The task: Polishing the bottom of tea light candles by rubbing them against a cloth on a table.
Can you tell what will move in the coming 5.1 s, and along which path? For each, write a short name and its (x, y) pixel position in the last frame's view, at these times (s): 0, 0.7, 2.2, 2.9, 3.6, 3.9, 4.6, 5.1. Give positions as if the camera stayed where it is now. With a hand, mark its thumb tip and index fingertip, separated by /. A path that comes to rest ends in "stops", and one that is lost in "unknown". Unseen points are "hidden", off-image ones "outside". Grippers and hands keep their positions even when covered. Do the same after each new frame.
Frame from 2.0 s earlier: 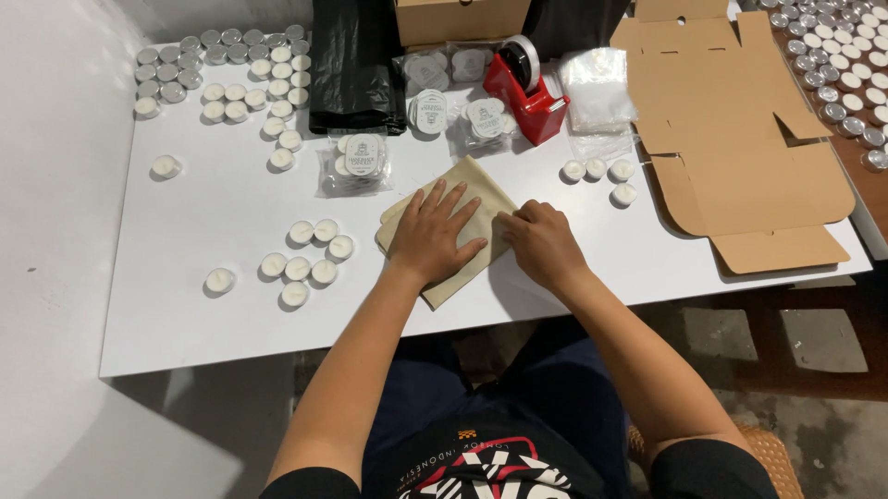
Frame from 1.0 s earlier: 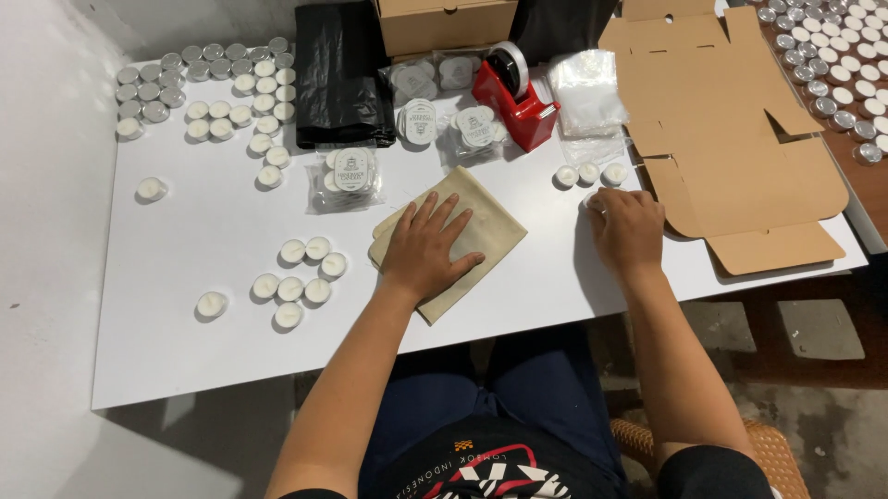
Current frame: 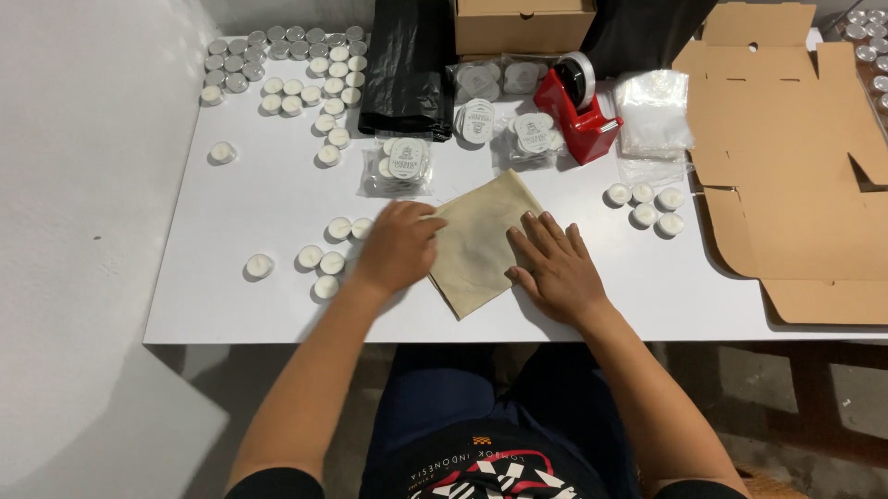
folded beige cloth: (480, 243) (480, 243) (494, 239) (494, 248) (494, 252) (492, 254) (487, 262) (487, 260)
white tea light candle: (381, 240) (386, 230) (483, 261) (488, 263) (495, 248) (481, 276) (508, 240) (510, 239)
left hand: (431, 242)/(442, 227) (379, 247)/(383, 221) (490, 290)/(477, 211) (497, 268)/(478, 211) (495, 264)/(476, 211) (493, 260)/(476, 213) (490, 254)/(476, 215) (490, 252)/(477, 215)
right hand: (509, 268)/(510, 231) (510, 268)/(510, 232) (480, 273)/(482, 249) (481, 272)/(489, 252) (487, 259)/(502, 241) (470, 289)/(490, 271) (500, 249)/(514, 229) (504, 252)/(503, 227)

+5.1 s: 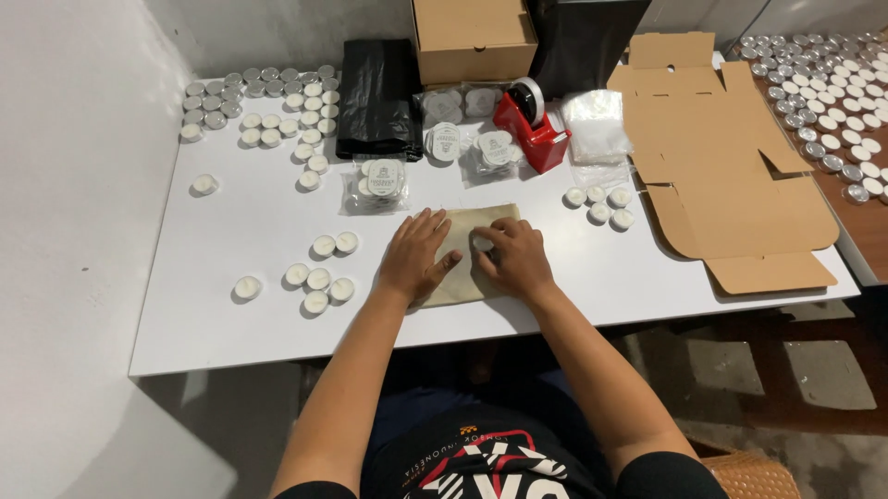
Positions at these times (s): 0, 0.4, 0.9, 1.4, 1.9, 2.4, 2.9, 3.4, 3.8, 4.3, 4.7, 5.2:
right hand: (478, 255)/(475, 232) (474, 259)/(477, 228) (472, 266)/(466, 248) (489, 251)/(484, 230) (483, 251)/(489, 231) (473, 267)/(473, 248) (482, 255)/(484, 237) stops

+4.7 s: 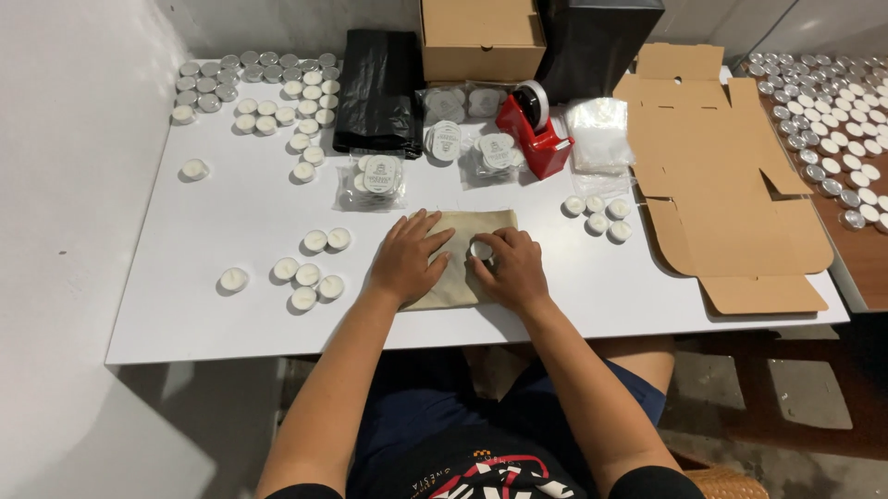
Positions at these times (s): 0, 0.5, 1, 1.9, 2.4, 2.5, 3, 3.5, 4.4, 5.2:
white tea light candle: (481, 249) (477, 249) (470, 271) (457, 286) (487, 241) (452, 285) (497, 225) (451, 290) (474, 266) (500, 229)
right hand: (471, 258)/(478, 242) (470, 260)/(474, 242) (463, 284)/(464, 264) (454, 300)/(450, 281) (484, 250)/(485, 233) (445, 300)/(446, 280) (493, 237)/(496, 220) (447, 303)/(447, 284) (470, 282)/(470, 261) (495, 242)/(498, 224)

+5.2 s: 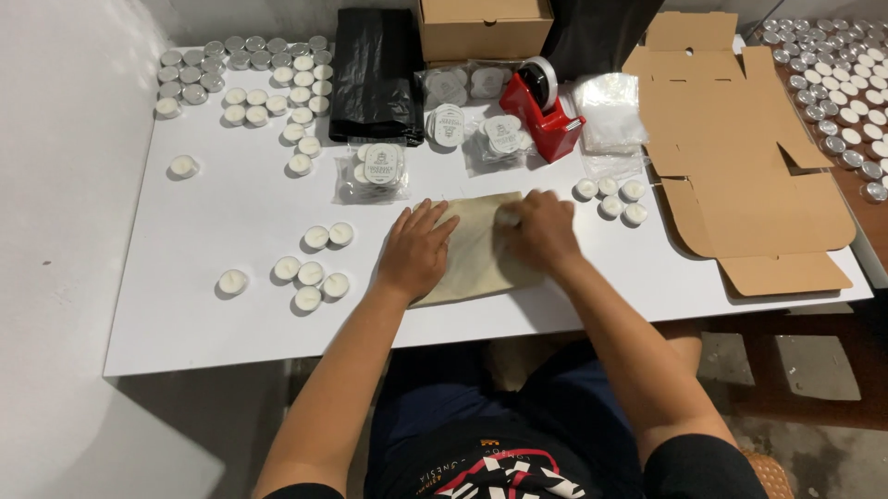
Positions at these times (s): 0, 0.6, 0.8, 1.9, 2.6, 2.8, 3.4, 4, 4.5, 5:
white tea light candle: (509, 218) (498, 223) (462, 274) (494, 224) (469, 257) (488, 231) (496, 227) (506, 244) (449, 304) (452, 302)
left hand: (442, 237)/(457, 221) (435, 239)/(458, 220) (436, 239)/(458, 220) (435, 240)/(457, 222) (438, 238)/(458, 220) (437, 239)/(457, 220) (438, 238)/(457, 221) (439, 238)/(456, 220) (462, 244)/(456, 218) (461, 245)/(455, 219)
right hand: (504, 232)/(507, 213) (491, 237)/(496, 215) (454, 290)/(454, 266) (486, 235)/(493, 218) (474, 264)/(472, 244) (484, 244)/(484, 227) (493, 240)/(492, 220) (503, 256)/(505, 238) (445, 312)/(446, 296) (448, 314)/(448, 293)

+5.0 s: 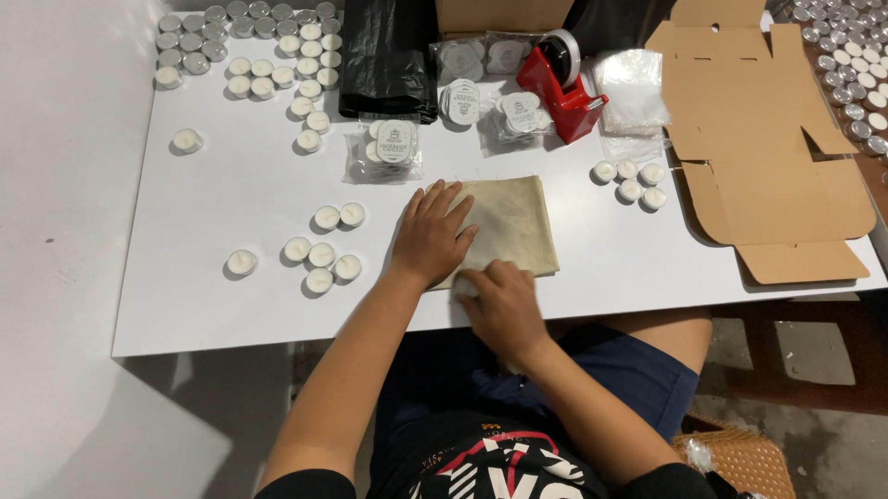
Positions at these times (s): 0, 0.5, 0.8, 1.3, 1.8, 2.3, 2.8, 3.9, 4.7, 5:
white tea light candle: (466, 286) (491, 276) (465, 281) (479, 258) (516, 208) (514, 196) (504, 199) (498, 193) (499, 206) (498, 207)
right hand: (461, 297)/(462, 276) (486, 285)/(486, 264) (457, 291)/(460, 272) (475, 272)/(470, 251) (510, 224)/(506, 203) (516, 203)/(511, 185) (504, 212)/(504, 188) (496, 204)/(496, 184) (495, 214)/(503, 191) (500, 209)/(499, 194)

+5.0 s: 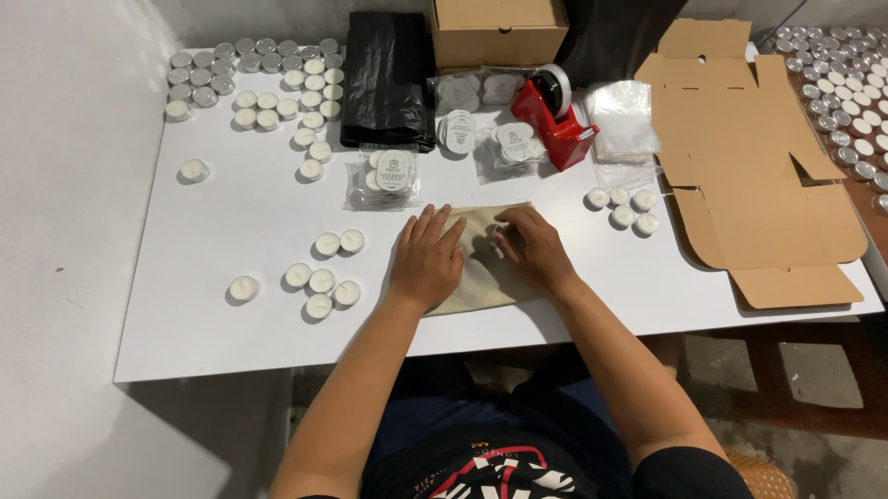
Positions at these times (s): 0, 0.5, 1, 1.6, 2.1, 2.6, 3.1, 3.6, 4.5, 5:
white tea light candle: (494, 231) (491, 242) (492, 236) (495, 231) (495, 243) (494, 250) (495, 239) (594, 222) (605, 214) (605, 214)
left hand: (458, 248)/(464, 222) (458, 248)/(464, 222) (460, 247)/(464, 221) (459, 248)/(465, 221) (460, 248)/(464, 222) (461, 248)/(466, 220) (462, 248)/(466, 221) (461, 248)/(465, 221) (452, 242)/(456, 219) (349, 249)/(350, 224)
right hand: (495, 234)/(495, 219) (487, 248)/(494, 235) (488, 246)/(490, 226) (494, 235)/(495, 218) (499, 229)/(494, 231) (485, 258)/(488, 244) (487, 250)/(487, 227) (588, 235)/(594, 223) (507, 278)/(508, 249) (509, 276)/(509, 249)

